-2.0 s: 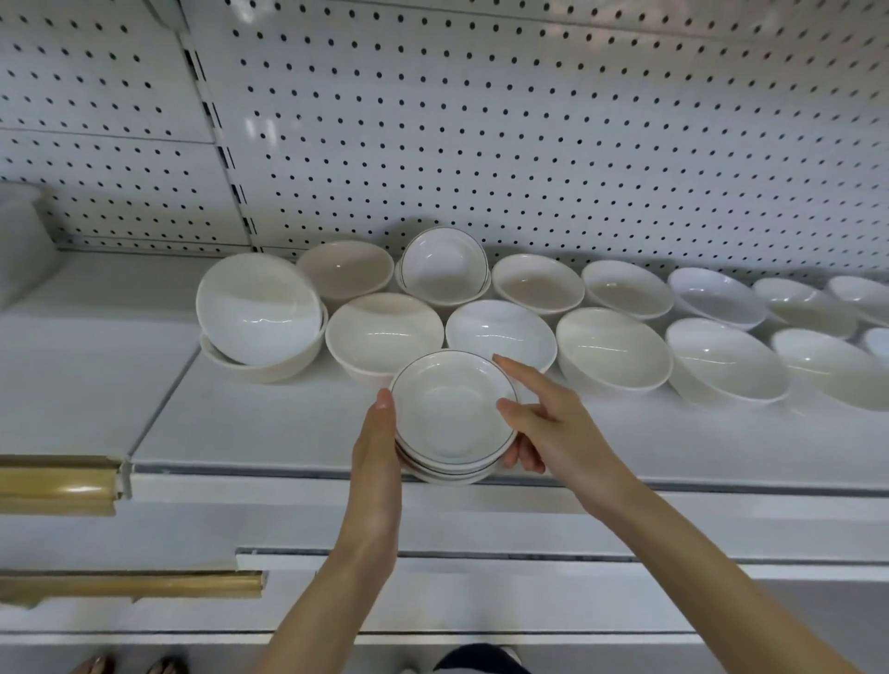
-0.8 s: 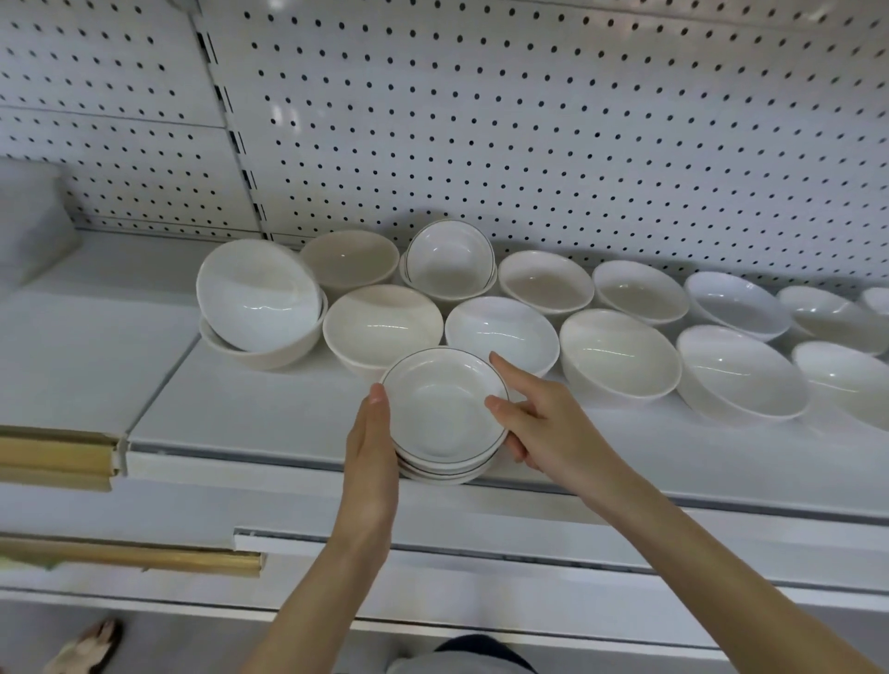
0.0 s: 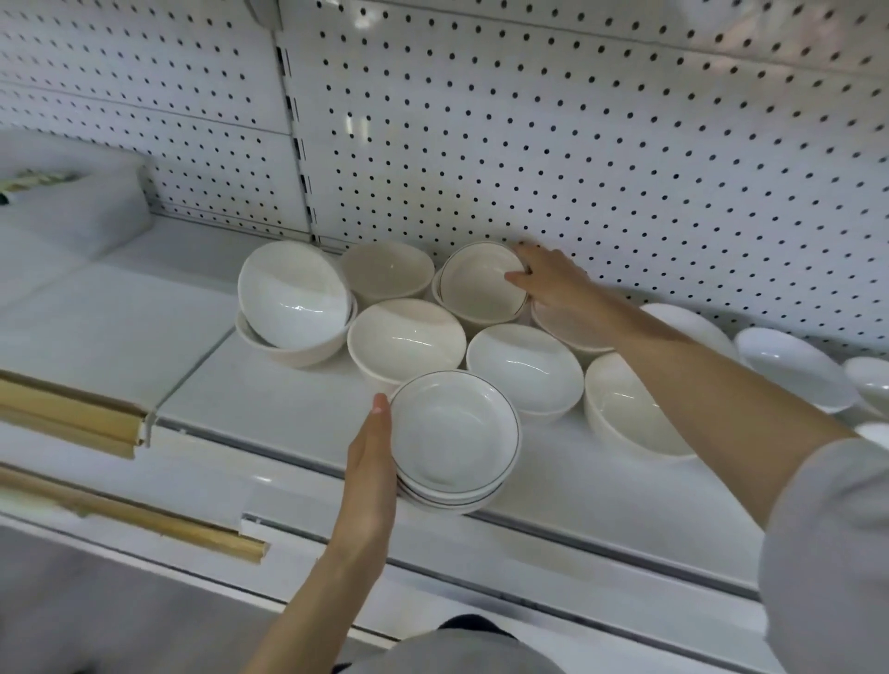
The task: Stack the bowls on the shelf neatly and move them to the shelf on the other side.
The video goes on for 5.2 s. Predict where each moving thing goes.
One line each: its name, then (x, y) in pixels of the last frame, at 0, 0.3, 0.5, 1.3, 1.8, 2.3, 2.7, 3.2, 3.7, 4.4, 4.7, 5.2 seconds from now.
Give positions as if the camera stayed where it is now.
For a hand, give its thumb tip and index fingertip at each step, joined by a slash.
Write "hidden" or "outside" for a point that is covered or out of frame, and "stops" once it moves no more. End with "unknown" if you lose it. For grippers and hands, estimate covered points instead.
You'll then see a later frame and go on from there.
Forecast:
stack of dark-rimmed white bowls: (451, 467) (453, 466) (448, 468) (439, 470) (439, 472) (440, 472) (437, 471) (437, 470) (453, 506) outside hidden hidden
dark-rimmed white bowl: (454, 435) (454, 436) (451, 436) (445, 450) (443, 455) (446, 456) (443, 454) (443, 454) (456, 488) outside hidden hidden
dark-rimmed white bowl: (482, 281) (486, 271) (505, 222) (466, 411) (454, 420) (457, 421) (454, 421) (455, 422) (466, 454) outside hidden hidden
left hand: (376, 395)/(413, 391) (379, 386)/(407, 385) (367, 387)/(415, 387) (369, 386)/(433, 384) (379, 383)/(426, 380) (382, 390)/(424, 380) (381, 393)/(426, 382) (381, 393)/(437, 385) (420, 425)/(453, 415) outside unknown
right hand: (508, 273)/(511, 256) (518, 257)/(520, 262) (545, 226)/(542, 230) (514, 405)/(498, 357) (500, 414)/(490, 364) (500, 413)/(495, 362) (527, 418)/(535, 398) (526, 435)/(488, 415) (499, 458)/(497, 434) outside unknown

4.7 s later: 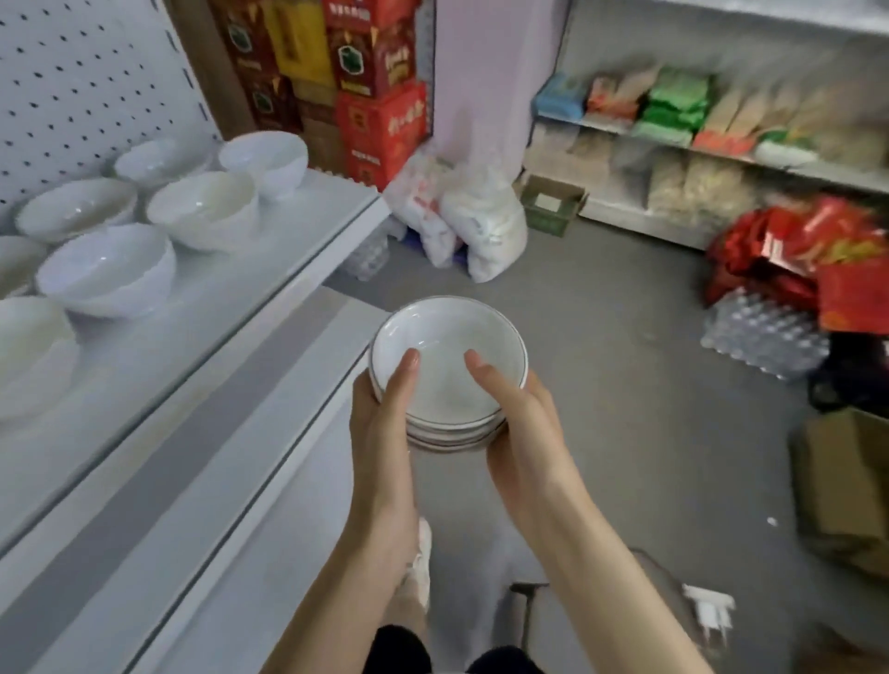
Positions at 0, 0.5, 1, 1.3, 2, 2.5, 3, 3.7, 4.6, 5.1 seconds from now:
stack of dark-rimmed white bowls: (450, 409) (637, 144) (743, 31) outside outside outside outside outside outside outside
dark-rimmed white bowl: (449, 393) (639, 139) (744, 29) outside outside outside outside outside outside outside
dark-rimmed white bowl: (449, 361) (647, 115) (752, 10) outside outside outside outside outside outside outside
left hand: (425, 357)/(415, 333) (639, 100)/(625, 107) outside/(732, 11) outside outside outside outside outside outside outside
right hand: (460, 359)/(464, 341) (655, 117)/(651, 131) (759, 9)/(747, 27) outside outside outside outside outside outside outside

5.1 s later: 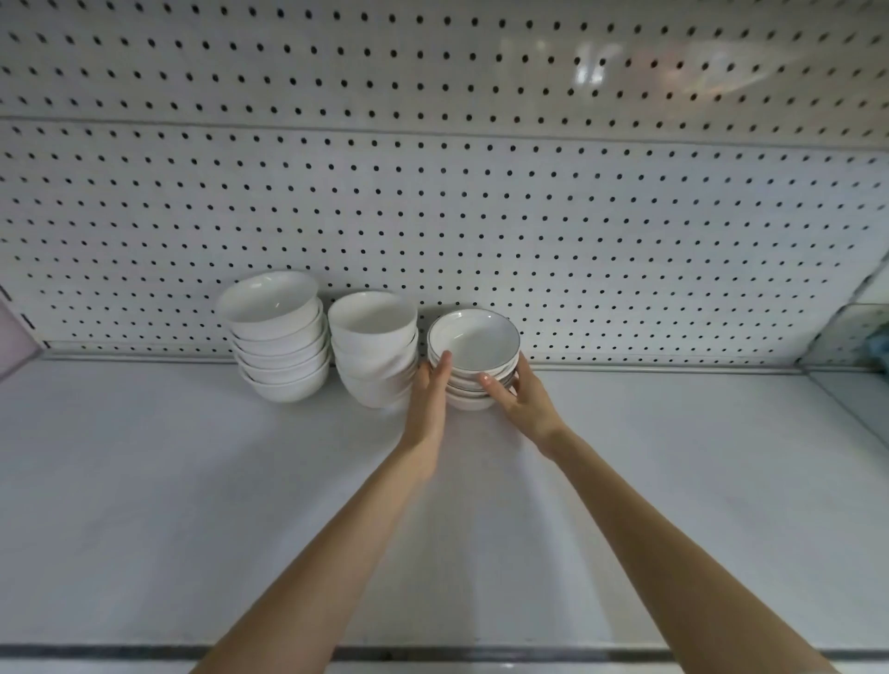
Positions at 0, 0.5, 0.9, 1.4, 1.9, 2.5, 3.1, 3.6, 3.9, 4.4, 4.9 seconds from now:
left hand: (451, 353)/(448, 342) (463, 392)/(426, 363) (341, 566)/(309, 453) unknown
right hand: (477, 380)/(492, 343) (493, 408)/(530, 348) (437, 565)/(424, 425) unknown

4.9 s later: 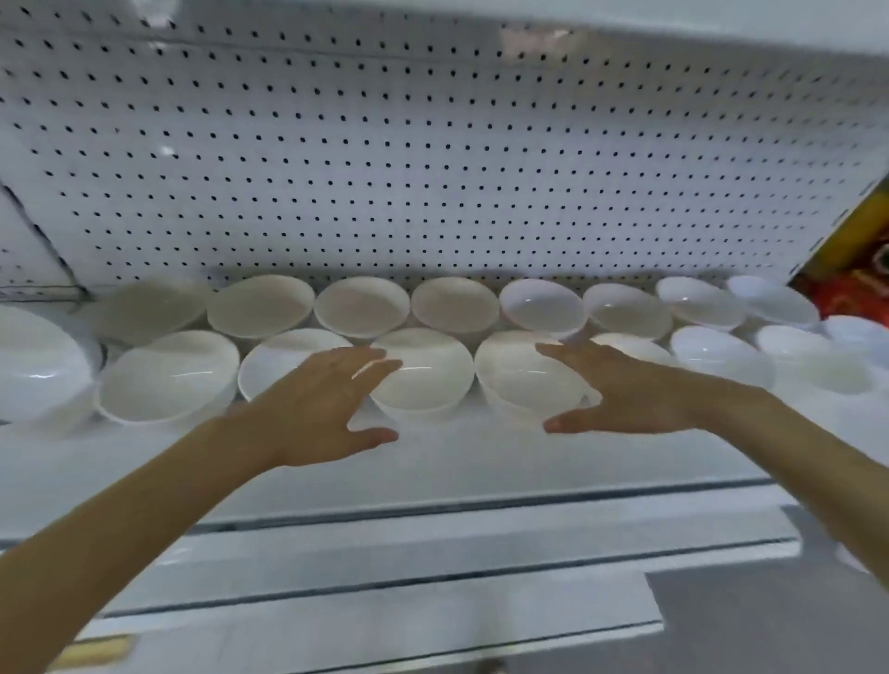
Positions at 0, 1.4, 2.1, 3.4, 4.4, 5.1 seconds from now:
cream ceramic bowl: (533, 375) (533, 375) (521, 441) (342, 479) (355, 470) (456, 406)
cream ceramic bowl: (421, 372) (421, 372) (421, 372) (421, 372) (472, 372) (501, 352)
left hand: (402, 428)/(392, 365) (371, 490)/(356, 442) (411, 506)/(395, 446) (307, 507)/(293, 457) (316, 502)/(318, 459) (411, 389)/(429, 393)
right hand: (541, 423)/(531, 335) (531, 394)/(544, 391) (537, 481)/(535, 466) (364, 517)/(369, 492) (494, 392)/(491, 396) (541, 363)/(533, 380)

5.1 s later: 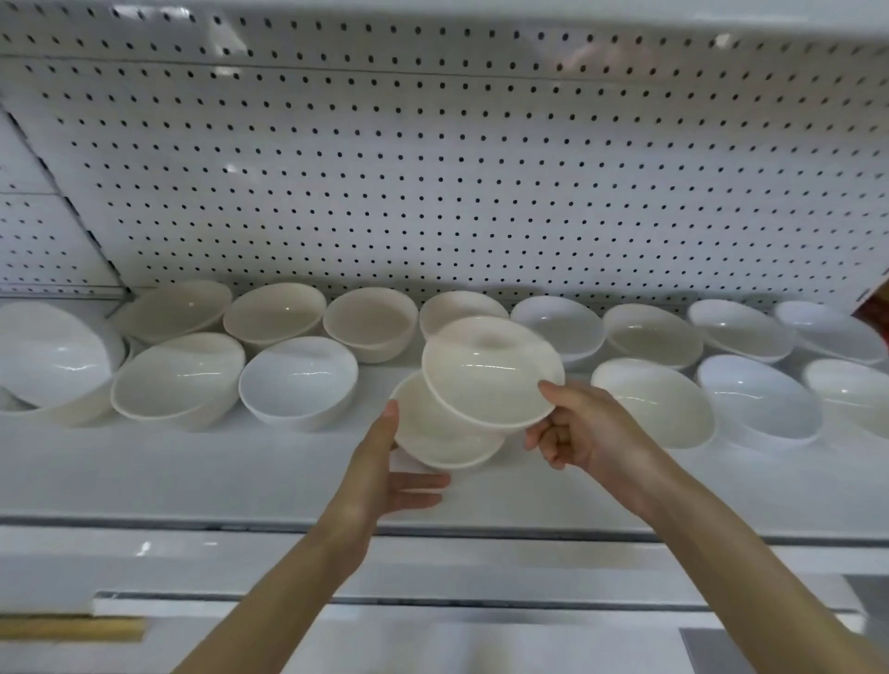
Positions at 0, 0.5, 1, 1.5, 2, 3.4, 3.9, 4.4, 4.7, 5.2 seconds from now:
cream ceramic bowl: (444, 425) (459, 435) (459, 433) (458, 435) (434, 444) stops
cream ceramic bowl: (493, 372) (467, 396) (459, 400) (459, 404) (436, 412) (435, 422) stops
cream ceramic bowl: (463, 313) (463, 313) (463, 313) (463, 313) (463, 313) (468, 277) (429, 331) (423, 369) (428, 383) (434, 392)
left hand: (395, 403)/(421, 409) (394, 413)/(402, 396) (405, 416)/(407, 390) (406, 420)/(402, 385) (376, 423)/(384, 393) (348, 413)/(366, 386) (342, 392)/(357, 366) (359, 392)/(370, 354) (366, 403)/(374, 370) (374, 413)/(379, 378)
right hand: (535, 386)/(525, 405) (503, 395)/(491, 409) (493, 399)/(475, 401) (487, 398)/(473, 392) (466, 392)/(457, 419) (495, 301)/(484, 312) (474, 329)/(459, 330) (463, 364)/(442, 361) (461, 377)/(437, 369) (465, 389)/(439, 358)

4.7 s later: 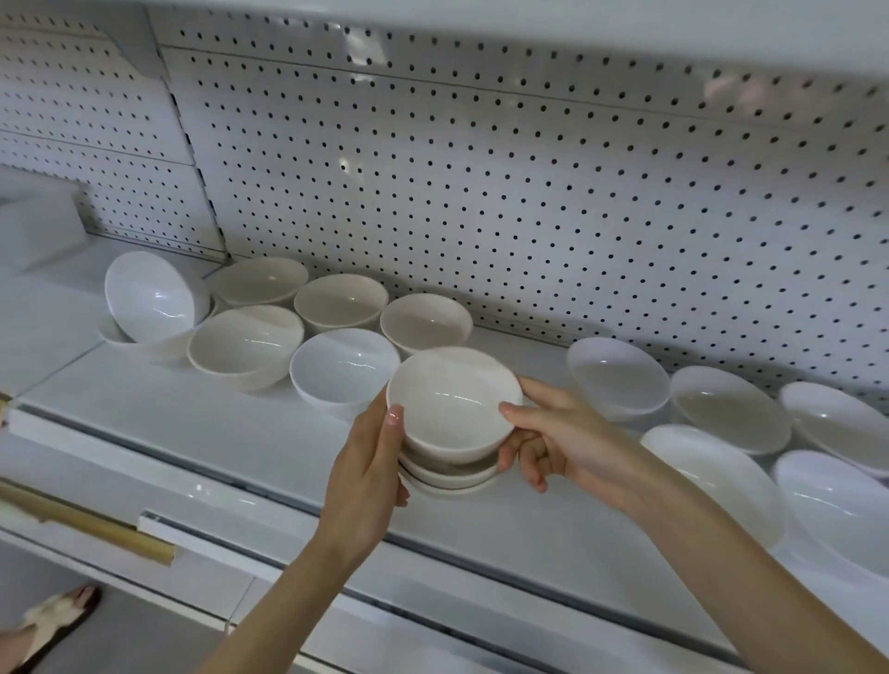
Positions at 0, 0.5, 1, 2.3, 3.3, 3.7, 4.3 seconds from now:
cream ceramic bowl: (454, 403) (458, 414) (457, 416) (445, 424) stops
cream ceramic bowl: (426, 324) (426, 324) (426, 324) (425, 327) (476, 287) (442, 372) (443, 385)
left hand: (394, 407)/(411, 376) (399, 419)/(413, 386) (399, 421)/(410, 382) (373, 399)/(394, 376) (381, 384)/(382, 352) (395, 388)/(405, 342) (415, 418)/(411, 372)
right hand: (496, 404)/(474, 390) (497, 417)/(478, 379) (496, 426)/(476, 387) (451, 326)/(440, 365) (522, 291)/(507, 307) (498, 358)/(487, 389) (492, 373)/(482, 391)

